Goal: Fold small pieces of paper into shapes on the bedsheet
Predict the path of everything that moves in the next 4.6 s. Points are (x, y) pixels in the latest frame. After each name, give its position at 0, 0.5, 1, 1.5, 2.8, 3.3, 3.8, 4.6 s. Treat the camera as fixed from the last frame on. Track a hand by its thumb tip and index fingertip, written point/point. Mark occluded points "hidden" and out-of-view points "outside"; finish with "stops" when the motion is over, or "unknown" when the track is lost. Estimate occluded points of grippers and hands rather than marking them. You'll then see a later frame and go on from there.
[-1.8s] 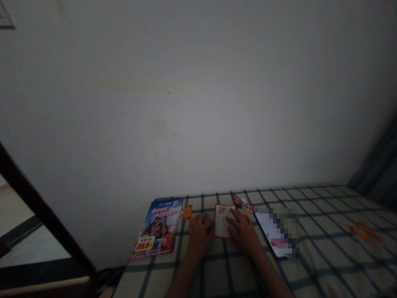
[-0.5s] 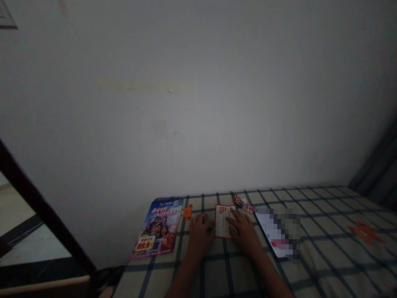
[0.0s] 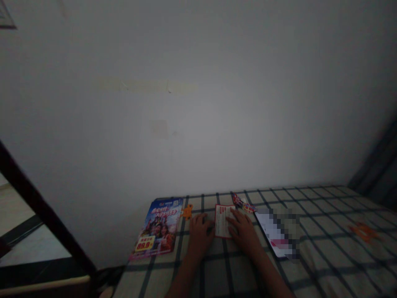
left hand: (212, 229)/(215, 224) (212, 229)/(214, 224) (212, 229)/(214, 222) (216, 225)/(218, 218) (219, 224)/(221, 214) stops
right hand: (231, 228)/(226, 219) (231, 228)/(226, 219) (231, 229)/(226, 219) (231, 228)/(226, 219) (237, 216)/(231, 213) (237, 217)/(231, 213) (241, 231)/(231, 213) (243, 240)/(235, 219)

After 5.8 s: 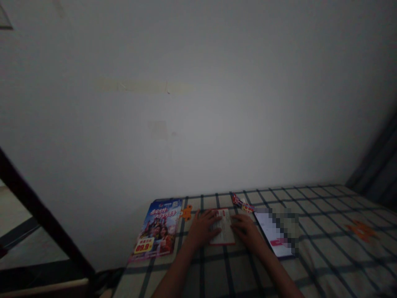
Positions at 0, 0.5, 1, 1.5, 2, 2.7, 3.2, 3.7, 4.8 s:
right hand: (235, 230)/(231, 227) (233, 218)/(228, 215) (233, 214)/(228, 208) (231, 215)/(228, 214) (230, 214)/(229, 215) (235, 233)/(229, 224) (237, 242)/(231, 229) (237, 236)/(234, 233) (230, 211)/(230, 213)

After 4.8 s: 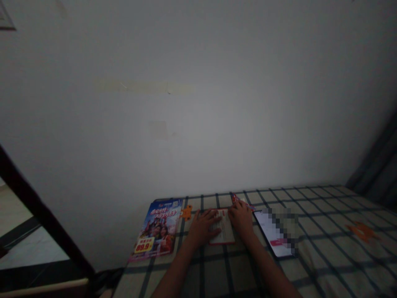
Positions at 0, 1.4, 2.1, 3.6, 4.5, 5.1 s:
right hand: (230, 211)/(229, 213) (230, 213)/(230, 213) (234, 228)/(233, 231) (233, 225)/(231, 225) (230, 206)/(229, 207) (232, 226)/(224, 221)

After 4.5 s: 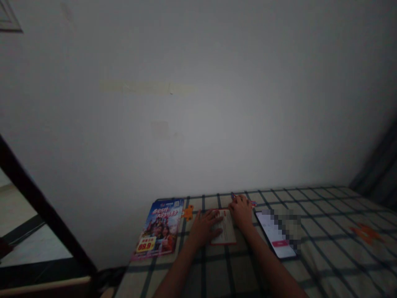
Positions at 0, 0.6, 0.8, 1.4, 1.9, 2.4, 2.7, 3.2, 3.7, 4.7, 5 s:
red and white printed paper square: (223, 226) (222, 223) (220, 224) (219, 223) (219, 218) (221, 220) stops
left hand: (221, 232)/(224, 219) (220, 227)/(222, 214) (219, 228)/(220, 214) (221, 245)/(220, 228) (216, 228)/(217, 223) (212, 224)/(212, 205) (213, 225)/(217, 218) stops
right hand: (231, 206)/(231, 208) (234, 227)/(225, 222) (231, 239)/(226, 223) (229, 239)/(226, 231) (232, 232)/(229, 226) (232, 219)/(230, 210) (229, 221)/(227, 219) (229, 224)/(226, 221) stops

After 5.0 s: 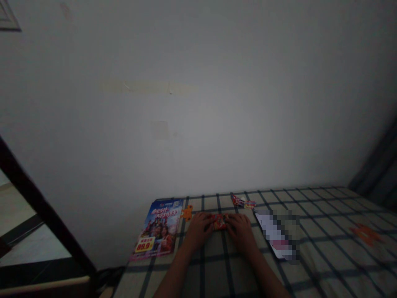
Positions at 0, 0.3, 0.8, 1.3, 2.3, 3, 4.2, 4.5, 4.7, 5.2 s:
left hand: (213, 225)/(217, 220) (213, 225)/(217, 220) (215, 226)/(217, 222) (216, 229)/(218, 228) (218, 232)/(220, 227) (214, 227)/(216, 220) (214, 220)/(213, 211) stops

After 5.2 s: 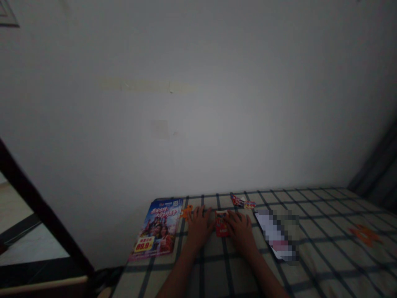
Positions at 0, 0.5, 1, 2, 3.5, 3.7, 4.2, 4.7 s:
right hand: (228, 225)/(223, 218) (228, 225)/(222, 218) (227, 225)/(222, 218) (227, 225)/(222, 218) (227, 226)/(222, 219) (227, 226)/(222, 219) (228, 222)/(223, 218) (229, 215)/(226, 214)

